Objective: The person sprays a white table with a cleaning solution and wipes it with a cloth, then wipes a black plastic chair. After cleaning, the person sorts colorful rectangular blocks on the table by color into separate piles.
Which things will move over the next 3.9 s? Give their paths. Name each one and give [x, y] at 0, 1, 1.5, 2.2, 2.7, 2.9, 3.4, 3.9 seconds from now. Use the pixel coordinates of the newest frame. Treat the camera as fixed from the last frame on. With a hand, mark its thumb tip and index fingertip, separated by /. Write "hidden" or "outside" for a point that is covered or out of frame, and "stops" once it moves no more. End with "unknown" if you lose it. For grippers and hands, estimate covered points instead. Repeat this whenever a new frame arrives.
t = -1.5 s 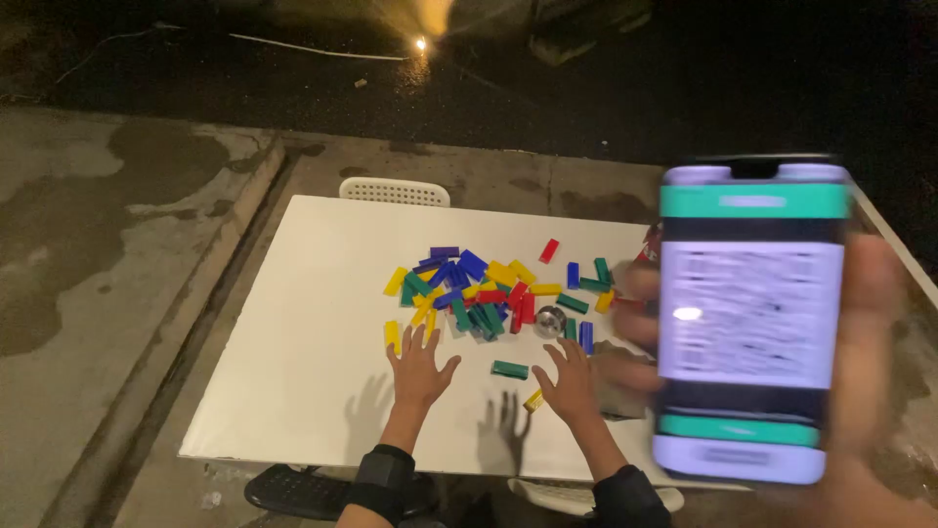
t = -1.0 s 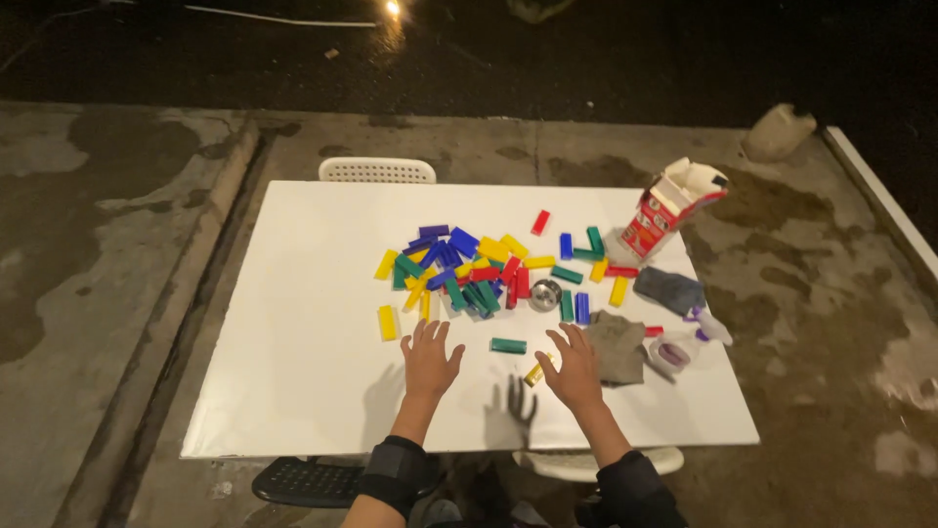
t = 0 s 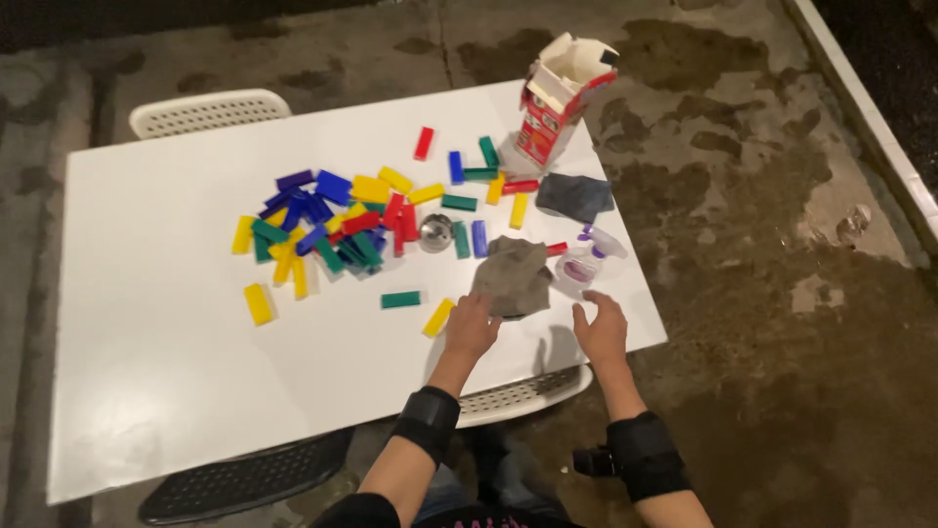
dark blue-gray cloth: [573, 197] [573, 197] [573, 197] [585, 216] [554, 232] [524, 249] [431, 330] [348, 393]
clear spray bottle with purple nozzle: [583, 261] [602, 266] [644, 278] [643, 282] [647, 279] [630, 280] [487, 305] [381, 379]
crumpled gray-brown cloth: [513, 277] [533, 308] [545, 309] stops
left hand: [499, 320]/[489, 297] [545, 330]/[538, 305] [573, 247]/[567, 224] [572, 221]/[572, 213] [550, 228]/[541, 213] [537, 244]/[516, 232] [403, 324]/[415, 323] [320, 405]/[331, 398]
right hand: [576, 307]/[585, 295] [597, 267]/[616, 254] [631, 273]/[649, 262] [632, 276]/[642, 264] [632, 272]/[644, 256] [617, 273]/[633, 245] [456, 326]/[467, 291] [349, 427]/[350, 396]

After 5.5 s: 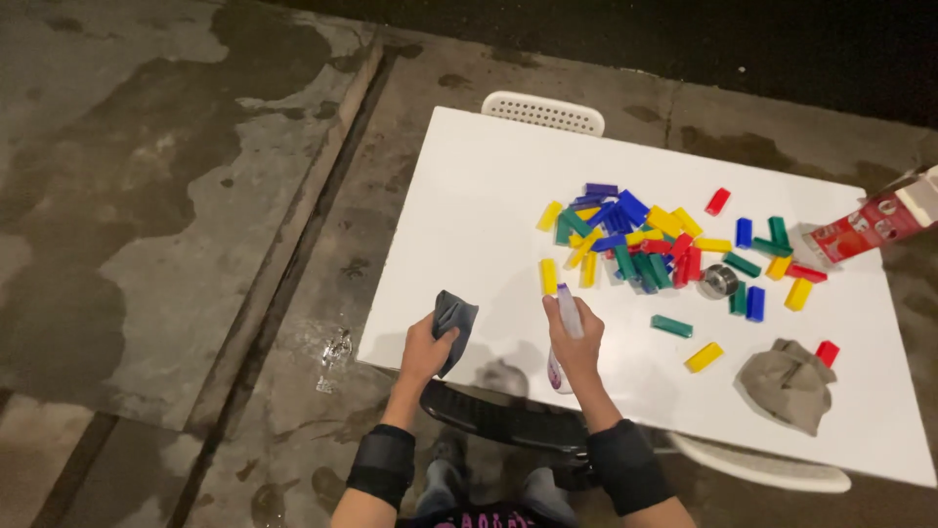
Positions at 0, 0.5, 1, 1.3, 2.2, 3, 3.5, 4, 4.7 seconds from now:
dark blue-gray cloth: [453, 326] [406, 332] [411, 335] [418, 337] [415, 334] [410, 302] [417, 255] [431, 187] [411, 265]
clear spray bottle with purple nozzle: [566, 334] [539, 373] [575, 360] [592, 347] [579, 341] [585, 329] stops
left hand: [455, 329]/[450, 313] [410, 338]/[404, 321] [415, 341]/[411, 324] [421, 342]/[417, 324] [422, 332]/[415, 321] [444, 320]/[419, 290] [446, 271]/[436, 244] [458, 199]/[450, 174] [437, 289]/[438, 263]
right hand: [547, 298]/[552, 315] [502, 344]/[515, 360] [558, 335]/[566, 334] [579, 323]/[594, 317] [582, 327]/[611, 311] [478, 299]/[500, 272] [475, 291]/[501, 263] stops

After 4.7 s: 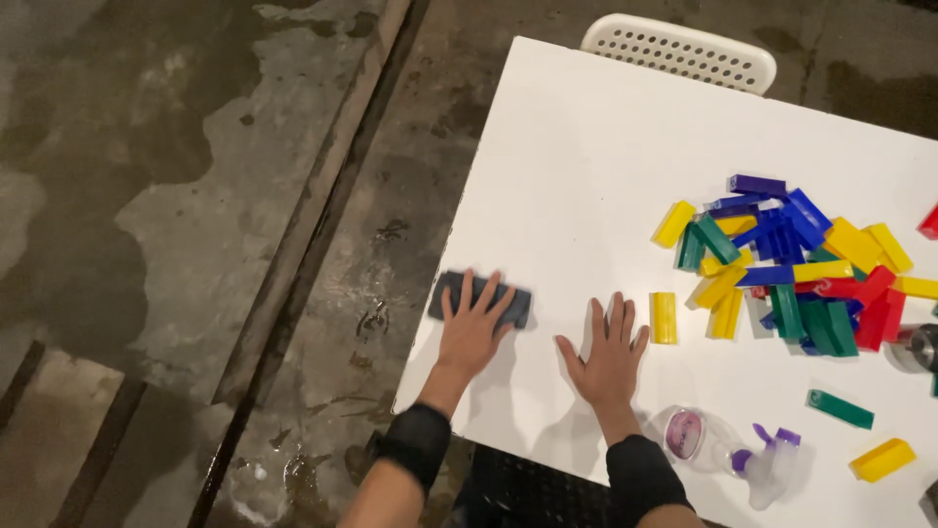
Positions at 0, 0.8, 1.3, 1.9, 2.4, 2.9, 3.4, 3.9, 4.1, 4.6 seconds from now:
dark blue-gray cloth: [479, 301] [482, 281] [513, 155] [494, 219] [465, 355] [470, 381] stops
black perforated plastic chair: [535, 491] [535, 491] [535, 491] [535, 491] [535, 491] [592, 493] [598, 495] outside outside outside
left hand: [509, 326]/[512, 290] [516, 300]/[470, 259] [542, 171]/[500, 133] [516, 245]/[494, 201] [494, 383]/[466, 335] [504, 403]/[472, 363] stops
right hand: [559, 338]/[596, 302] [557, 340]/[596, 304] [555, 338]/[594, 302] [558, 347]/[597, 310] [566, 393]/[603, 351] outside/[597, 487] outside/[587, 501] outside outside [582, 422]/[606, 393]

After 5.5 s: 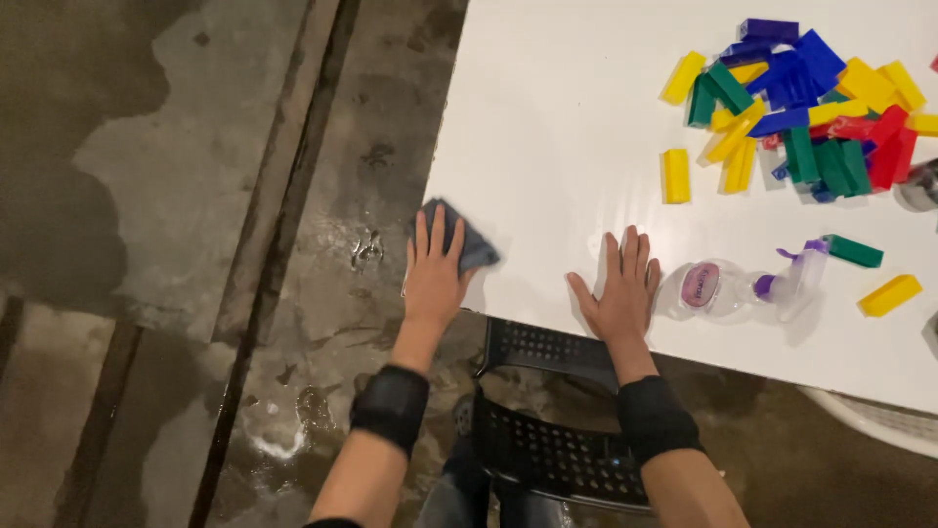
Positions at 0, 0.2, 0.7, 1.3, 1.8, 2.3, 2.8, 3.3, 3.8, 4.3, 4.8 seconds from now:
dark blue-gray cloth: [454, 239] [439, 283] [470, 195] [504, 32] [489, 93] [447, 251] [479, 261] [512, 102] [523, 51] [516, 156] [474, 303]
left hand: [476, 269]/[460, 221] [463, 312]/[443, 264] [497, 217]/[461, 171] [529, 51]/[496, 11] [505, 120]/[486, 75] [472, 280]/[450, 234] [514, 289]/[482, 244] [546, 125]/[515, 83] [556, 74]/[536, 34] [543, 189]/[533, 147] [503, 335]/[491, 291]
right hand: [570, 275]/[613, 234] [568, 275]/[608, 235] [558, 247]/[603, 206] [555, 243]/[601, 205] [557, 243]/[602, 205] [559, 240]/[603, 203] [558, 249]/[604, 216] [559, 250]/[606, 219] [569, 244]/[613, 211] [580, 233]/[619, 203] [586, 244]/[620, 216]

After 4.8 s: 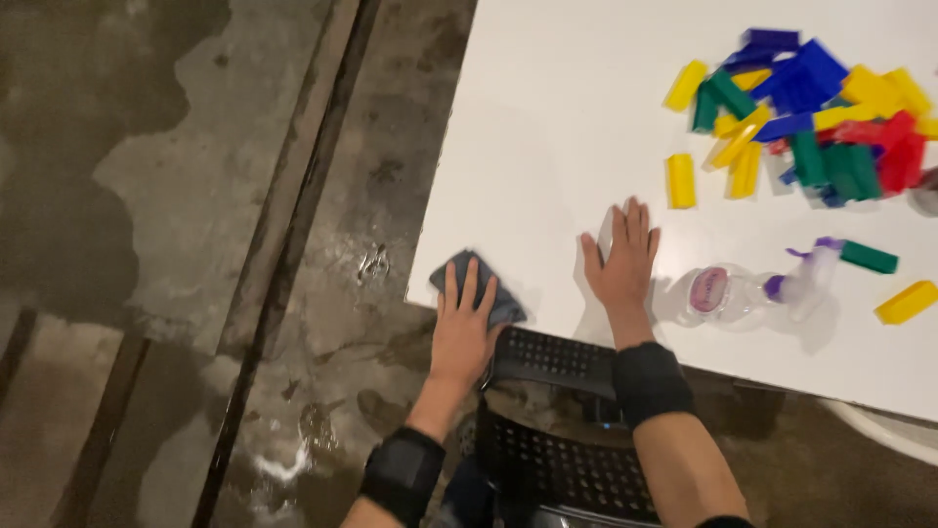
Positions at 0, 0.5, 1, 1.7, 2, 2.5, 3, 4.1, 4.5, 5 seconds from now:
dark blue-gray cloth: [476, 290] [525, 276] [562, 121] [576, 72] [583, 150] [581, 268] [578, 276] [616, 90] [598, 180] [586, 303]
left hand: [506, 322]/[493, 278] [560, 307]/[541, 260] [598, 143]/[577, 103] [605, 100]/[596, 62] [612, 179]/[603, 138] [610, 302]/[602, 259] [615, 305]/[585, 259] [641, 119]/[630, 75] [627, 212]/[612, 167] [609, 345]/[603, 293]
right hand: [587, 233]/[621, 204] [640, 265]/[672, 233] [634, 264]/[672, 229] [637, 254]/[673, 223] [643, 254]/[671, 225] [666, 257]/[677, 230] [667, 259]/[692, 227] [668, 257]/[691, 229] [668, 254]/[687, 226] [675, 262]/[689, 235]

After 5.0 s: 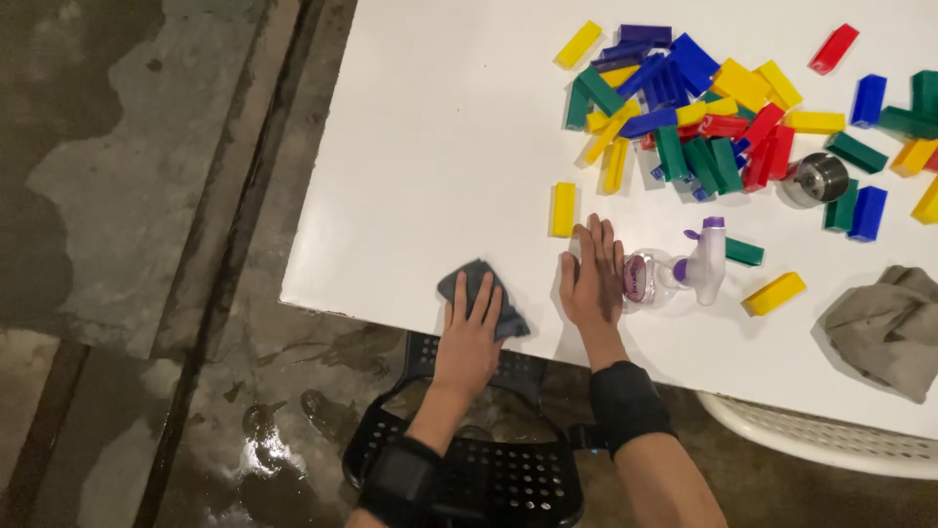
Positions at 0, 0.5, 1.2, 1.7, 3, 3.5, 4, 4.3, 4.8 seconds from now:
dark blue-gray cloth: [482, 299] [471, 225] [461, 221] [461, 221] [461, 221] [461, 221] [461, 221] [461, 221] [475, 248]
yellow rectangular block: [563, 210] [563, 210] [552, 172] [620, 138] [638, 150] stops
yellow rectangular block: [577, 44] [577, 44] [577, 44] [577, 44] [577, 44] [577, 115] [604, 130] [598, 125] [598, 125]
bunch of multicolored blocks: [673, 113] [673, 113] [673, 113] [684, 93] [701, 111] stops
left hand: [505, 340]/[497, 288] [499, 251]/[480, 209] [552, 192]/[535, 177] [631, 158]/[602, 105] [669, 119]/[663, 78] [566, 151]/[552, 140] [594, 163]/[594, 164] [544, 171]/[532, 157] [505, 278]/[474, 225]
right hand: [567, 255]/[581, 227] [563, 259]/[580, 229] [567, 261]/[582, 233] [563, 260]/[583, 230] [548, 283]/[568, 248] [559, 255]/[573, 228] stops

